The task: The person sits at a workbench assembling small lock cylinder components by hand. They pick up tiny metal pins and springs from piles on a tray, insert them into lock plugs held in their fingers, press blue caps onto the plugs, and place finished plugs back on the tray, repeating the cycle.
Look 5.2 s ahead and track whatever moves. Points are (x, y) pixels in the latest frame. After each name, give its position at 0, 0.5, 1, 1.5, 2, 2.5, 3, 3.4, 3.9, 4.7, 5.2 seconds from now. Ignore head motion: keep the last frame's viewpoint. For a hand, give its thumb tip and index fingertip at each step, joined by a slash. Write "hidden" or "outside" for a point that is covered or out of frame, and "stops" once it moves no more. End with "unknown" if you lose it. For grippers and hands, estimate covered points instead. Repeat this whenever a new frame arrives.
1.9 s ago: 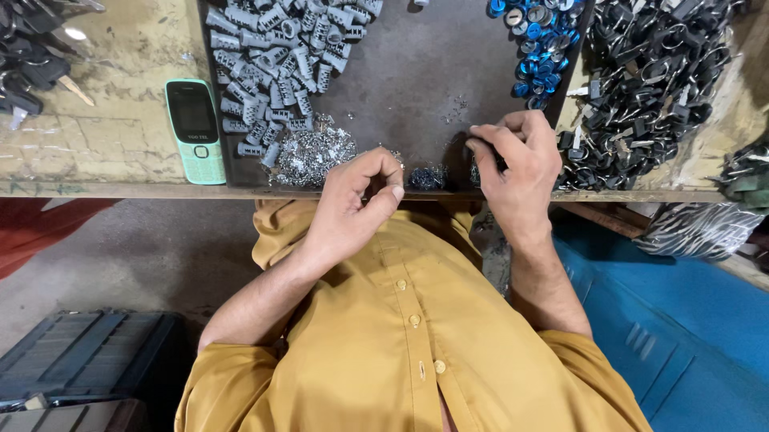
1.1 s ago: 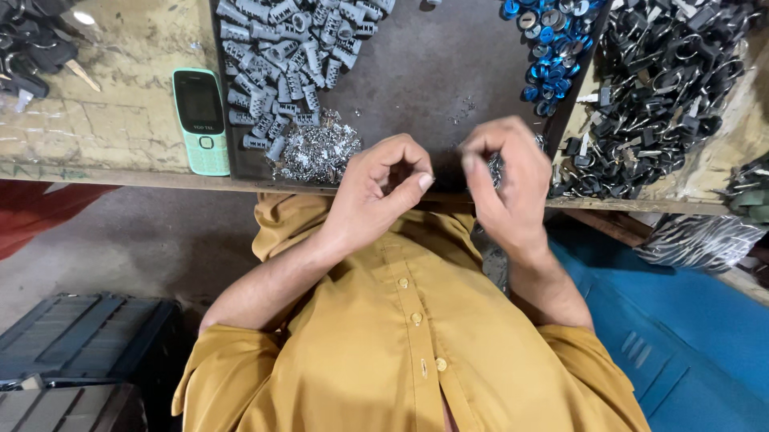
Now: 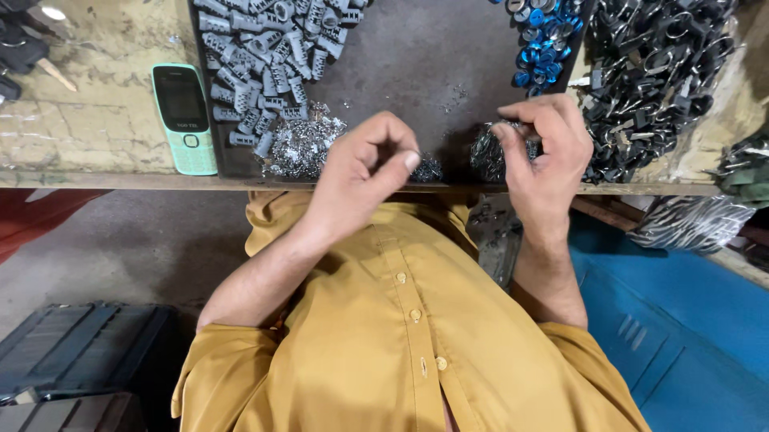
grey lock plug: hidden hidden hidden hidden hidden hidden hidden hidden hidden (369, 146) (394, 173)
left hand: (414, 158)/(407, 161) (403, 163)/(395, 166) (404, 160)/(395, 165) (403, 162)/(393, 166) (410, 158)/(404, 164) (412, 159)/(413, 166) (407, 160)/(408, 161) (413, 168)/(405, 171) (342, 158)/(333, 166) (334, 171)/(327, 172) (370, 179)/(364, 184)
right hand: (496, 125)/(506, 116) (458, 133)/(464, 129) (465, 130)/(470, 125) (472, 124)/(477, 119) (467, 138)/(475, 141) (425, 166)/(439, 163) (419, 160)/(435, 156) (417, 171)/(437, 162) (379, 41)/(386, 5) (374, 156)/(382, 134) (403, 162)/(387, 151)

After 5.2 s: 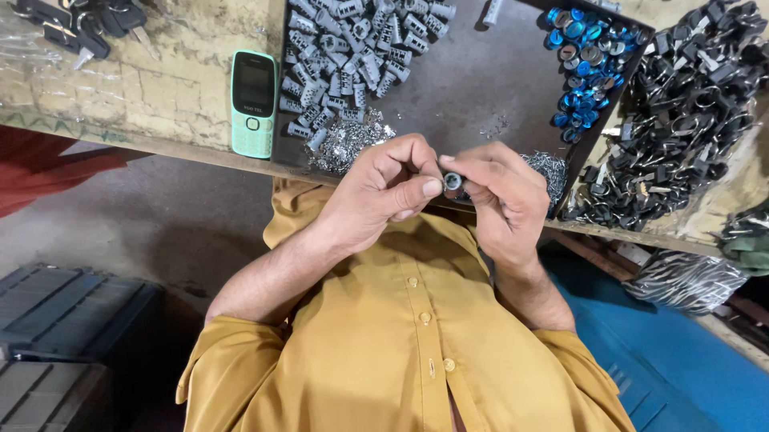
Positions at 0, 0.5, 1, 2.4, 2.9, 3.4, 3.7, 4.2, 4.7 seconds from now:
grey lock plug: (452, 182) (462, 186) (461, 187) (456, 185) (458, 162) (472, 167) (479, 169) hidden hidden
blue cap: hidden hidden hidden hidden hidden hidden (486, 166) (494, 173) (503, 179)
left hand: (435, 183)/(425, 187) (447, 182)/(437, 180) (447, 189)/(436, 180) (441, 185)/(439, 185) (455, 172)/(449, 171) (449, 171)/(445, 167) (476, 177)/(471, 168) (478, 200)/(493, 174) (500, 186)/(507, 172)
right hand: (461, 174)/(450, 161) (474, 171)/(462, 167) (474, 171)/(461, 168) (474, 177)/(468, 167) (462, 172)/(475, 153) (591, 56)/(594, 44) (492, 177)/(502, 152) (458, 207)/(485, 178) (620, 172)/(639, 159)

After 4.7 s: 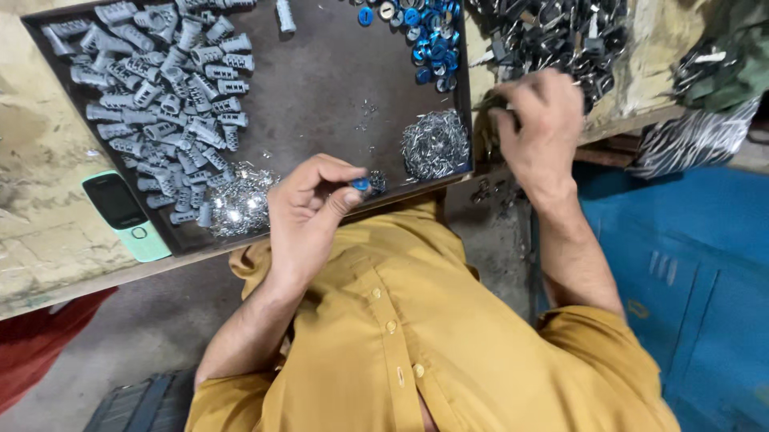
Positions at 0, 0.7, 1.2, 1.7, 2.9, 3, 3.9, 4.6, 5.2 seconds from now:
blue cap: (359, 184) (352, 198) (340, 206) (328, 215) (334, 240) (335, 241) (322, 232) hidden hidden
black-headed key: hidden (393, 195) (371, 205) (353, 206) (361, 240) (359, 243) (333, 229) hidden hidden
left hand: (360, 191)/(359, 175) (355, 196)/(345, 181) (338, 223)/(339, 211) (327, 220)/(318, 203) (311, 242)/(339, 233) (315, 237)/(342, 232) (328, 234)/(319, 216) (252, 223)/(242, 213) (258, 242)/(246, 236)
right hand: (496, 104)/(501, 85) (392, 205)/(408, 181) (369, 219)/(378, 195) (353, 226)/(330, 179) (318, 259)/(336, 224) (315, 267)/(336, 227) (319, 234)/(282, 184) (287, 232)/(275, 207) (289, 221)/(280, 218)

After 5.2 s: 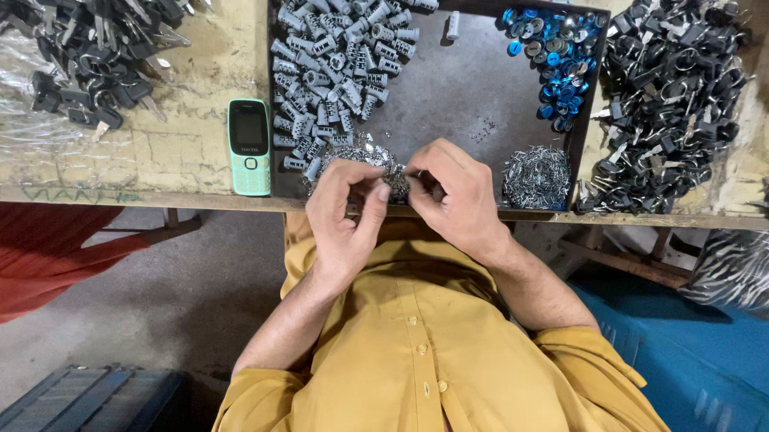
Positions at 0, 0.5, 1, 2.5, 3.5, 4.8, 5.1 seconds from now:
left hand: (387, 183)/(378, 174) (399, 195)/(396, 189) (425, 222)/(418, 219) (412, 208)/(409, 210) (445, 205)/(440, 208) (427, 200)/(421, 201) (425, 198)/(419, 200)
right hand: (413, 180)/(413, 169) (417, 188)/(426, 177) (433, 221)/(439, 208) (475, 173)/(469, 154) (459, 205)/(460, 202) (479, 151)/(486, 149) (480, 146)/(479, 141)

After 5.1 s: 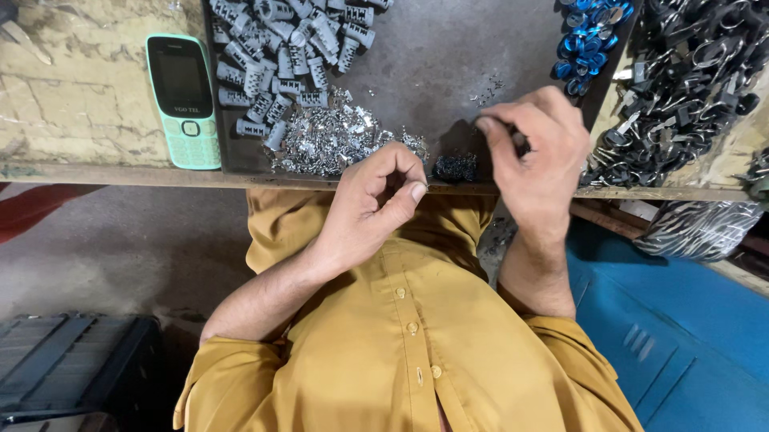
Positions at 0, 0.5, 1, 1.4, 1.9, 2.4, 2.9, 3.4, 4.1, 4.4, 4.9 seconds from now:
grey lock plug: hidden hidden hidden hidden hidden hidden hidden (379, 104) (447, 201) (450, 204) (443, 210)
left hand: (421, 189)/(413, 190) (418, 192)/(410, 190) (419, 192)/(411, 192) (428, 194)/(430, 200) (434, 207)/(435, 211) (433, 210)/(427, 210) (379, 193)/(376, 200) (364, 186)/(359, 191) (433, 204)/(419, 207) (433, 207)/(423, 204) (438, 207)/(414, 207)
right hand: (489, 122)/(490, 117) (478, 128)/(477, 121) (465, 138)/(469, 129) (441, 203)/(457, 200) (448, 210)/(463, 206) (440, 210)/(462, 203) (381, 80)/(368, 44) (403, 136)/(378, 105) (446, 195)/(451, 184) (442, 198)/(462, 187) (446, 204)/(459, 197)

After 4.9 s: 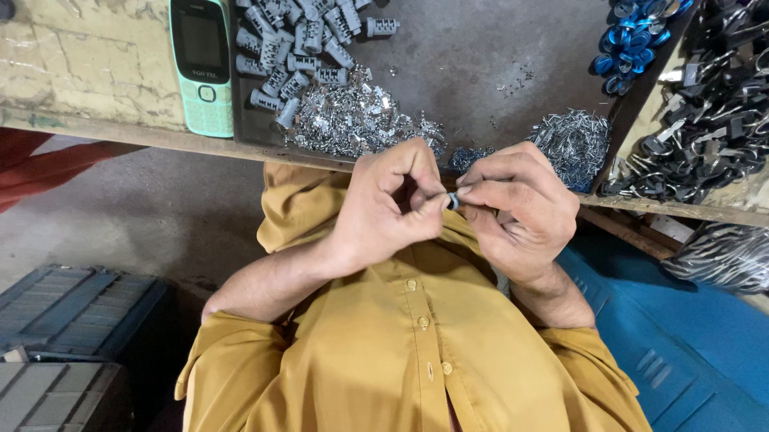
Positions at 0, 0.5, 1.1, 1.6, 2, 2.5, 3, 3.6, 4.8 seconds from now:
grey lock plug: (452, 200) (459, 176) (458, 183) (458, 188) hidden hidden hidden hidden hidden
blue cap: hidden hidden (566, 3) (472, 178) (476, 172) (482, 165) (474, 172) hidden hidden
black-headed key: hidden hidden hidden hidden hidden hidden (646, 219) (477, 194) outside
left hand: (448, 197)/(421, 194) (445, 192)/(454, 181) (419, 159)/(416, 153) (458, 198)/(453, 190) (446, 214)/(446, 136) (484, 174)/(484, 153) (466, 177)/(473, 164) (441, 202)/(457, 183) (346, 128)/(337, 118)
right hand: (456, 195)/(469, 187) (436, 186)/(474, 183) (580, 5)/outside (475, 192)/(482, 171) (441, 230)/(458, 189) (654, 153)/(676, 135) (683, 226)/(682, 200) (479, 200)/(496, 196) (390, 69)/(382, 60)

